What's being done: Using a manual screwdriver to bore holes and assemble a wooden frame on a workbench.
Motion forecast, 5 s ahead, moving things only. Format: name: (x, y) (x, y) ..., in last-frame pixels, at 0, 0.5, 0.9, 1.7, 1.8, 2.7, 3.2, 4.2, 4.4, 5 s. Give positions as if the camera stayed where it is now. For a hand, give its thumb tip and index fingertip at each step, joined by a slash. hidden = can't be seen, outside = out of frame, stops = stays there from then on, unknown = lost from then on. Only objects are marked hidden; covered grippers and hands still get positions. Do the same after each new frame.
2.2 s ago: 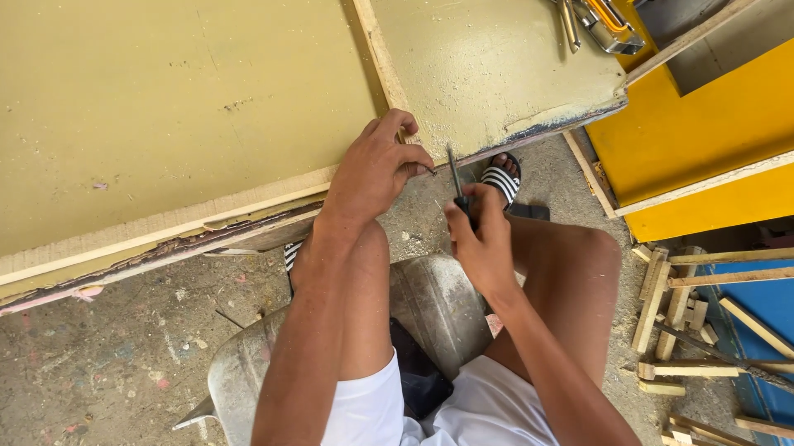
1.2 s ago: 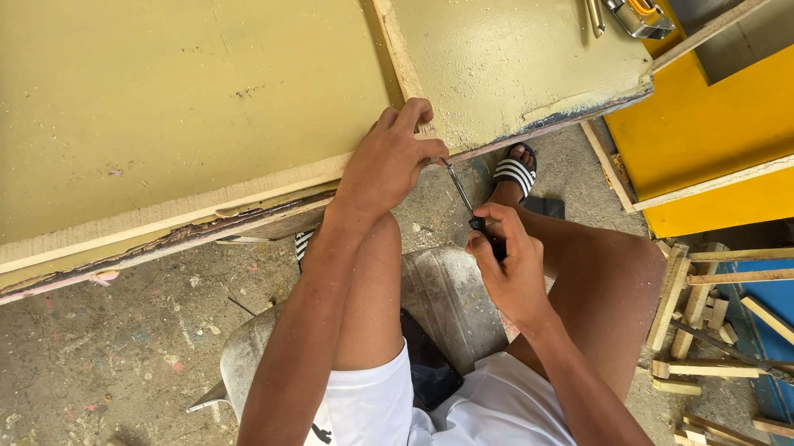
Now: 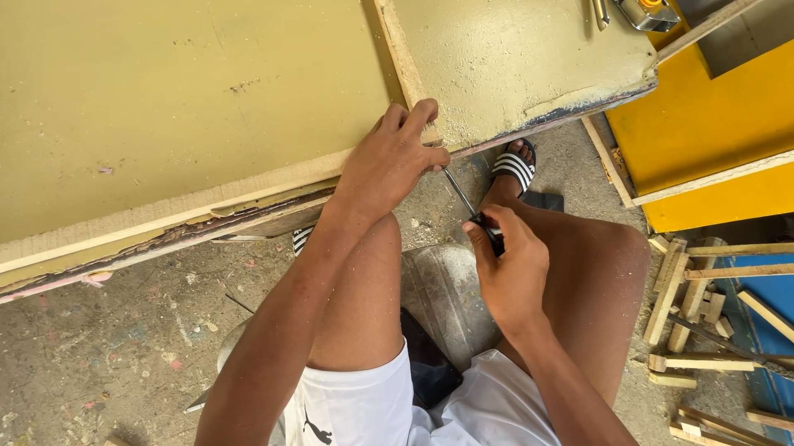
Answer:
black-handled screwdriver: (478, 218) (461, 218) (466, 217) (470, 215) (468, 219) (471, 209) (466, 209) (460, 204) (461, 198) (467, 195)
small metal screw: (443, 167) (432, 145) stops
long wooden strip: (180, 208) (181, 200) (179, 199) (196, 191) (201, 189) (198, 192) (205, 185) (209, 179) (205, 183) (204, 185)
left hand: (437, 164)/(435, 166) (429, 160)/(435, 169) (425, 160)/(436, 164) (424, 155)/(440, 164) (427, 156)/(441, 163) (412, 156)/(441, 163) (417, 155)/(447, 157) (432, 163)/(447, 116) (433, 152)/(450, 132) (435, 159)/(435, 144)
right hand: (469, 226)/(481, 217) (470, 209)/(451, 218) (486, 204)/(468, 216) (479, 219)/(473, 218) (485, 217)/(471, 218) (466, 223)/(480, 216) (483, 209)/(461, 218) (473, 214)/(463, 227) (476, 205)/(459, 212) (465, 212)/(474, 210)

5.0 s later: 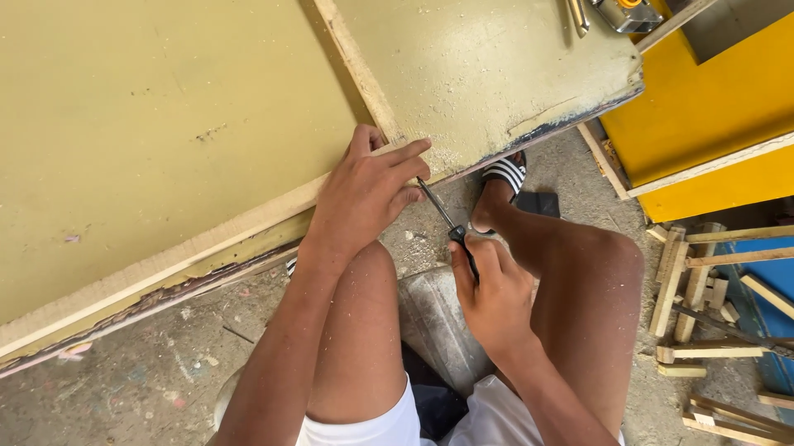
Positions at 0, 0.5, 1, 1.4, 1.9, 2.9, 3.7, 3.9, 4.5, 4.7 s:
black-handled screwdriver: (455, 230) (450, 234) (455, 275) (447, 283) (447, 283) (452, 277) (450, 279) (451, 281) (464, 278) (461, 281)
small metal screw: (418, 178) (409, 169) (411, 204) (412, 207) (411, 209) (415, 207) (413, 208) (413, 206) (416, 212) (416, 214)
long wooden strip: (171, 259) (162, 261) (156, 297) (171, 290) (164, 296) (157, 298) (145, 305) (141, 310) (152, 305) (165, 300)
wooden crosspiece strip: (356, 68) (356, 68) (348, 76) (356, 88) (349, 70) (354, 82) (354, 96) (355, 96) (362, 106) (369, 127)
left hand: (418, 198)/(416, 183) (407, 191)/(419, 138) (401, 209)/(412, 170) (383, 201)/(385, 153) (385, 203)/(389, 158) (385, 210)/(395, 162) (393, 214)/(394, 163) (396, 219)/(397, 165) (403, 216)/(398, 164) (405, 215)/(397, 164)
right hand: (454, 248)/(464, 247) (470, 230)/(451, 240) (450, 291)/(463, 268) (443, 295)/(451, 280) (459, 278)/(439, 293) (466, 274)/(458, 301) (450, 300)/(457, 302) (462, 284)/(451, 303) (473, 309)/(476, 288) (472, 309)/(475, 287)

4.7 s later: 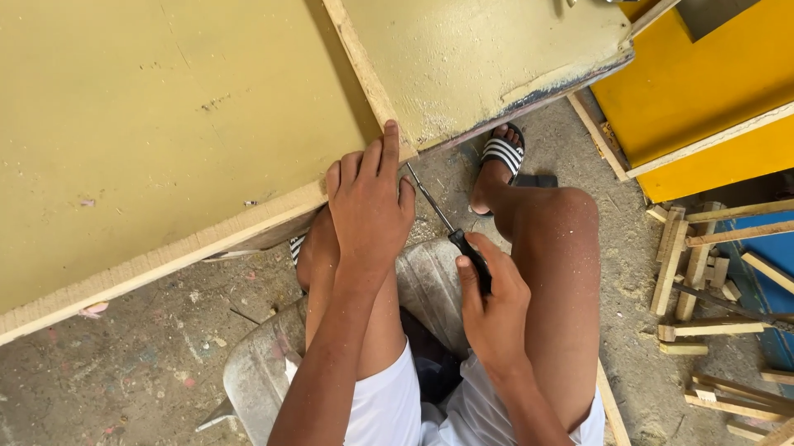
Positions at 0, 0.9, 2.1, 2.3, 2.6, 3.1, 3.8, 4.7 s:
long wooden strip: (177, 249) (168, 250) (163, 258) (157, 256) (160, 247) (170, 246) stops
wooden crosspiece strip: (361, 66) (343, 26) (337, 9) (336, 4) outside (338, 12) (336, 18) (339, 22)
left hand: (401, 175)/(392, 123) (383, 189)/(393, 128) (371, 181)/(399, 126) (367, 180)/(398, 127) (368, 184)/(395, 122) (374, 186)/(393, 124) (383, 182)/(393, 125) (406, 175)/(393, 121)
right hand: (466, 260)/(469, 241) (472, 255)/(459, 266) (468, 276)/(474, 259) (457, 277)/(456, 272) (475, 256)/(467, 279) (457, 273)/(466, 259) (454, 275)/(460, 262) (458, 274)/(468, 263)

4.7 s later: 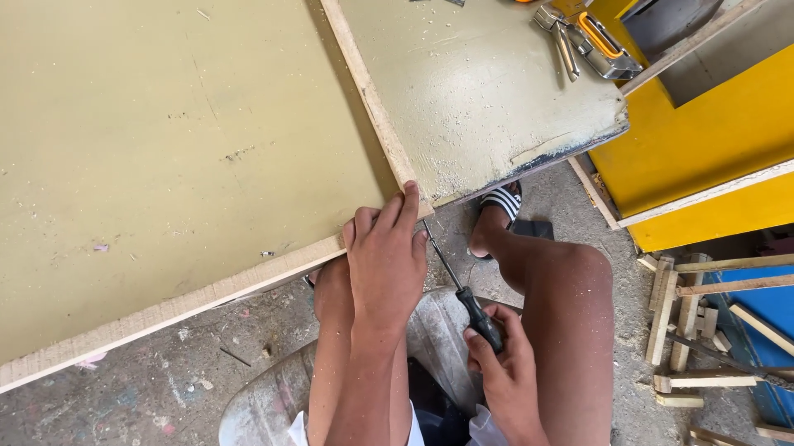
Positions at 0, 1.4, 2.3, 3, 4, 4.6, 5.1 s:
wooden crosspiece strip: (367, 94) (372, 96) (375, 100) (372, 99) (373, 107) stops
right hand: (469, 333)/(478, 321) (476, 314)/(471, 350) (473, 319)/(473, 352) (484, 316)/(481, 356) (475, 313)/(472, 351) (472, 330)/(485, 319) (475, 305)/(474, 333)

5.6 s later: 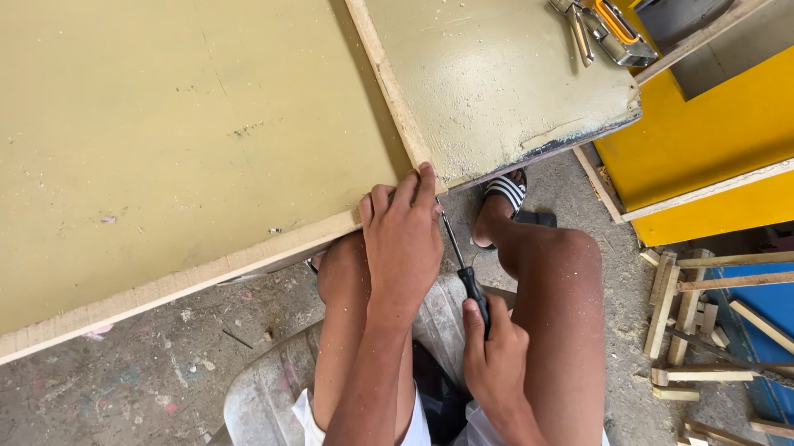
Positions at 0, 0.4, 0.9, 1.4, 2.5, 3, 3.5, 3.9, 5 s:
long wooden strip: (198, 274) (202, 272) (205, 269) (207, 272) (210, 270) (212, 268) (215, 268) (240, 260) (248, 257)
wooden crosspiece strip: (388, 84) (386, 79) (387, 80) (392, 87) (398, 89) (397, 90) (398, 89) (405, 88) (404, 95)
right hand: (475, 306)/(475, 310) (476, 289)/(467, 319) (470, 304)/(469, 310) (473, 303)/(481, 307) (481, 304)/(485, 322) (460, 305)/(478, 301) (489, 282)/(485, 326) (488, 303)/(494, 295) (482, 294)/(473, 317)

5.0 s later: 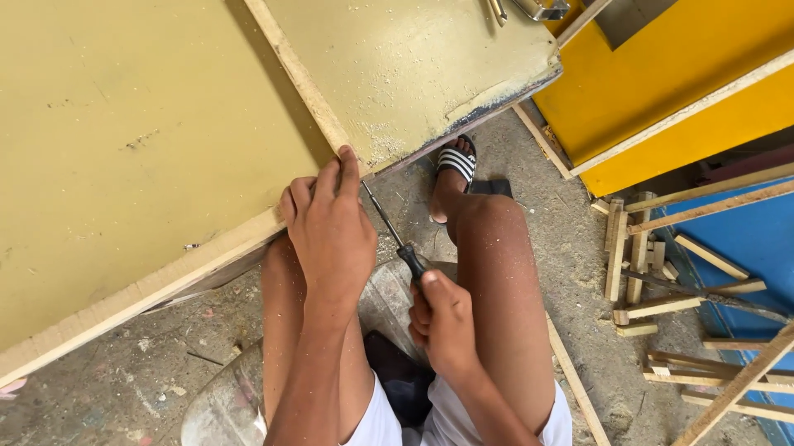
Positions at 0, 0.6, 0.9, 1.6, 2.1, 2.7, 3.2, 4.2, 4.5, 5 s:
black-handled screwdriver: (404, 250) (409, 243) (403, 248) (408, 244) (414, 244) (385, 268) (369, 281) (410, 246) (402, 251) (409, 249)
long wooden strip: (151, 282) (138, 287) (137, 289) (133, 290) (127, 293) stops
wooden crosspiece strip: (299, 77) (294, 65) (295, 71) (292, 57) (290, 72) stops
left hand: (352, 200)/(347, 148) (343, 196)/(347, 143) (339, 191)/(347, 145) (353, 189)/(349, 144) (358, 185)/(330, 142) (367, 194)/(341, 164) (383, 192)/(342, 166) (358, 198)/(338, 162) stops
right hand: (426, 274)/(420, 299) (420, 280)/(430, 274) (415, 279)/(420, 284) (419, 282)/(424, 267) (439, 267)/(430, 277) (410, 287)/(408, 302) (392, 297)/(391, 308) (434, 272)/(412, 272) (425, 279)/(411, 276) (430, 281)/(422, 273)

